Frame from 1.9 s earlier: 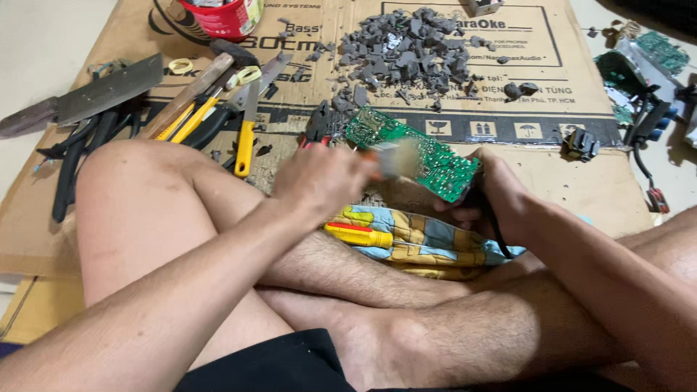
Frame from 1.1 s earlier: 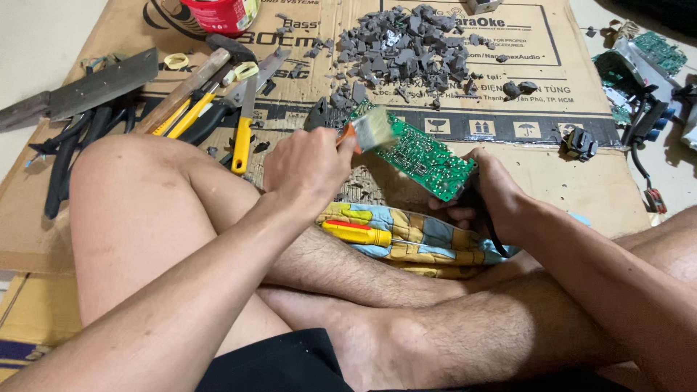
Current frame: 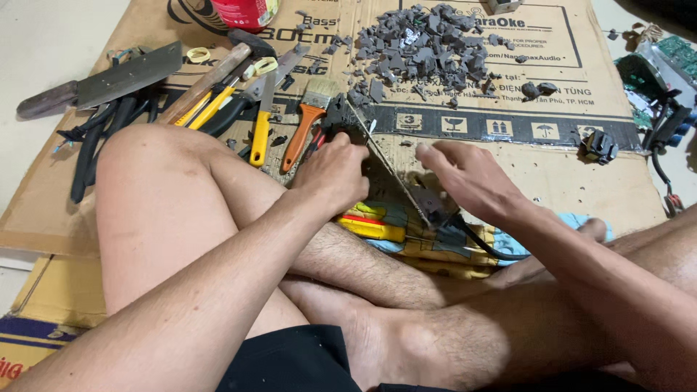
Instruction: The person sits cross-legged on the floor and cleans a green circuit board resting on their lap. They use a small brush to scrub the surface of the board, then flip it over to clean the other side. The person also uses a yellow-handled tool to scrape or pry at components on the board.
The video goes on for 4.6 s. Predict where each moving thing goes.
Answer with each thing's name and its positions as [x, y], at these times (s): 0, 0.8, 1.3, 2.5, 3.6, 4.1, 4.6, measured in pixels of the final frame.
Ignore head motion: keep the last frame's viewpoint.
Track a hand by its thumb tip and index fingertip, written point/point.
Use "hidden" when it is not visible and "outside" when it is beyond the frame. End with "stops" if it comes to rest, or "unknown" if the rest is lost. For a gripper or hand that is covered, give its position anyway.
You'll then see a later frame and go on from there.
green circuit board: [390, 169] [432, 159] [461, 140] [431, 169] [450, 147] [453, 175] [454, 180]
yellow and red screwdriver: [392, 232] [392, 232] [392, 232] [392, 232] [392, 232] [399, 226] [382, 170]
left hand: [362, 184]/[364, 169] [341, 165]/[328, 151] [329, 136]/[327, 136] [365, 176]/[348, 152] [352, 177]/[344, 168] [382, 238]/[387, 218] [379, 172]/[381, 169]
right hand: [408, 150]/[418, 169] [425, 165]/[428, 160] [458, 143]/[455, 141] [420, 151]/[428, 152] [452, 144]/[468, 162] [449, 165]/[445, 162] [445, 180]/[439, 176]

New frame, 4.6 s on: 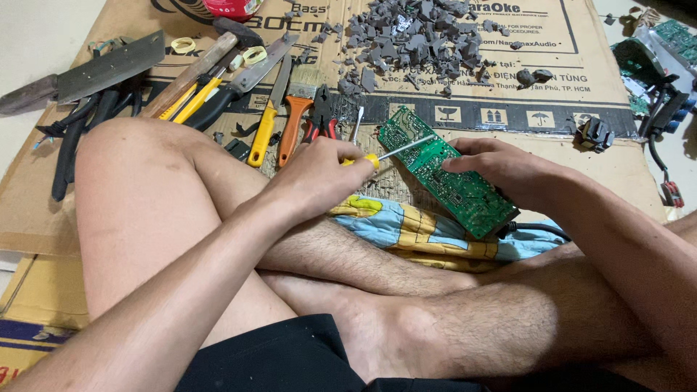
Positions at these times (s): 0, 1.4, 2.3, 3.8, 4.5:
yellow and red screwdriver: [372, 161] [385, 177] [389, 175] [377, 164] [388, 163]
left hand: [368, 163]/[370, 160] [385, 177]/[391, 163] [387, 169]/[392, 171] [382, 170]/[391, 164] [393, 165]/[400, 156]
right hand: [437, 171]/[431, 167] [449, 159]/[441, 150] [447, 163]/[439, 150] [451, 159]/[441, 148] [453, 158]/[442, 135]

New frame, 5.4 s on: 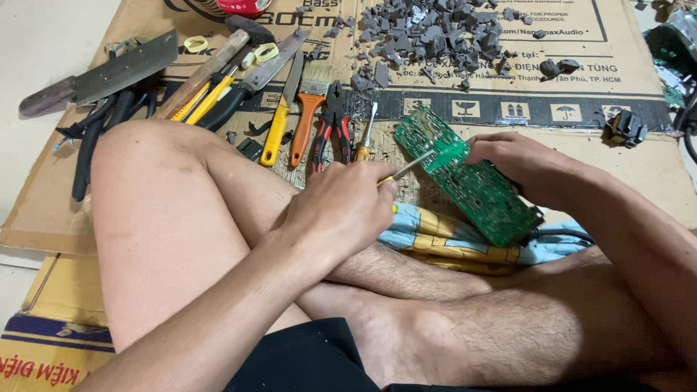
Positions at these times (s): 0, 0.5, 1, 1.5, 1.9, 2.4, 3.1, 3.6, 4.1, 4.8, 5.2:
green circuit board: [466, 175] [509, 128] [499, 177] [498, 177] [498, 177] [496, 175] [501, 168] [492, 165] stops
yellow and red screwdriver: [383, 182] [379, 166] [376, 196] [374, 188] [376, 190] [357, 133] [297, 124] stops
yellow-handled knife: [282, 109] [282, 109] [282, 109] [282, 109] [282, 109] [282, 109] [287, 99] [311, 114] [341, 156] [332, 161] [333, 161]
left hand: [392, 185]/[399, 172] [382, 165]/[390, 158] [386, 200]/[388, 191] [376, 189]/[375, 178] [376, 194]/[381, 185] [345, 143]/[362, 128] [282, 115]/[270, 109] [329, 114]/[328, 102] [375, 159]/[371, 159] [391, 152]/[364, 160] [382, 157]/[378, 162]
right hand: [468, 162]/[473, 167] [466, 112]/[475, 117] [456, 163]/[470, 156] [452, 160]/[477, 170] [454, 159]/[466, 156] [450, 161]/[467, 161] [433, 172]/[468, 141] [427, 173]/[457, 137] stops

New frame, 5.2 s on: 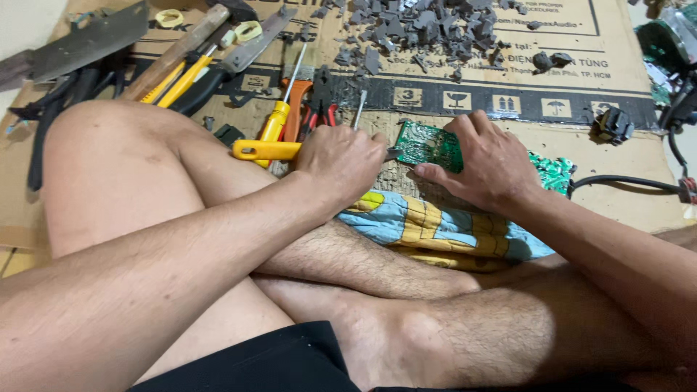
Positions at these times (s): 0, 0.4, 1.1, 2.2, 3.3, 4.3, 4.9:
green circuit board: [484, 160] [483, 159] [485, 159] [485, 161] [485, 161] [475, 163] [447, 149]
yellow-handled knife: [318, 152] [326, 169] [329, 173] [322, 167] [326, 164] [318, 166] [309, 164]
left hand: [371, 148]/[365, 154] [381, 164]/[378, 171] [386, 170]/[376, 177] [387, 165]/[370, 173] [391, 158]/[376, 164] [387, 154]/[379, 154] [374, 145]/[362, 161]
right hand: [415, 168]/[449, 131] [417, 168]/[449, 131] [415, 168]/[449, 131] [415, 169]/[451, 131] [415, 171]/[451, 132] [480, 202]/[489, 143] [439, 178]/[470, 138]

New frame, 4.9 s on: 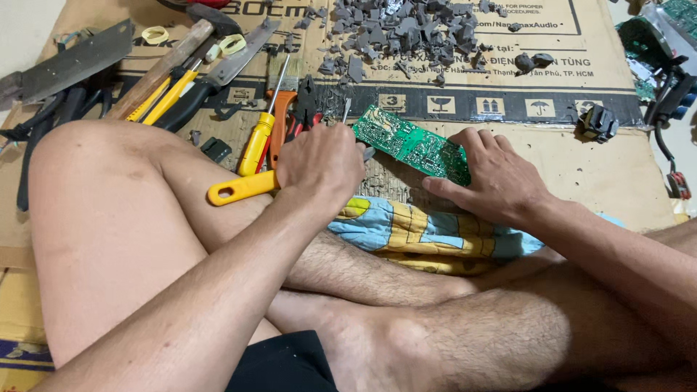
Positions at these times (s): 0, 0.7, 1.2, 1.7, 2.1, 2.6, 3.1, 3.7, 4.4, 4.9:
green circuit board: [431, 155] [437, 159] [437, 159] [437, 159] [435, 158] [433, 157] [435, 157] [434, 158] [436, 157] [446, 161]
yellow-handled knife: [292, 175] [330, 178] [315, 169] [338, 166] [299, 169] [319, 177] [295, 169] [301, 174] [327, 169] [344, 140]
left hand: [356, 154]/[347, 170] [378, 169]/[377, 169] [364, 174]/[366, 178] [381, 167]/[384, 167] [348, 170]/[351, 169] [368, 177]/[370, 178] [351, 164]/[349, 165] [349, 165]/[349, 170] [378, 167]/[378, 170] [403, 151]/[403, 153]
right hand: [424, 184]/[454, 143] [423, 186]/[454, 149] [424, 185]/[454, 149] [422, 181]/[452, 144] [423, 183]/[454, 144] [422, 184]/[451, 146] [422, 185]/[453, 146] [421, 185]/[452, 147] [419, 177]/[456, 145] [431, 192]/[466, 152]

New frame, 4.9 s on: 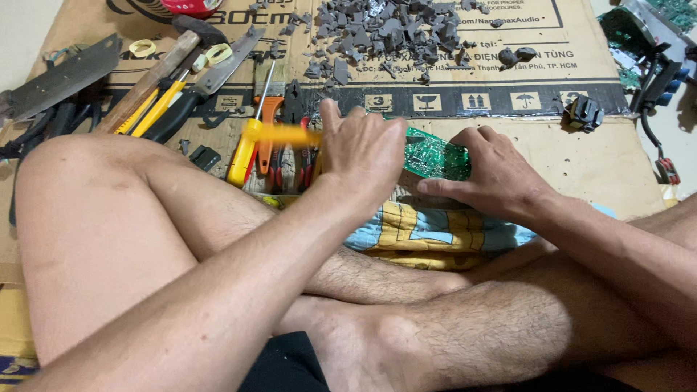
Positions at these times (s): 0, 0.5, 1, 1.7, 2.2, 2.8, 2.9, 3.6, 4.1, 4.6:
yellow-handled knife: [330, 139] [348, 118] [344, 138] [343, 122] [346, 123] [363, 91] [359, 91] [363, 79] stops
left hand: [389, 148]/[390, 150] [415, 147]/[398, 158] [423, 163]/[410, 176] [405, 141]/[397, 156] [420, 138]/[401, 150] [408, 132]/[396, 140] [418, 132]/[398, 145] [423, 136]/[399, 124] stops

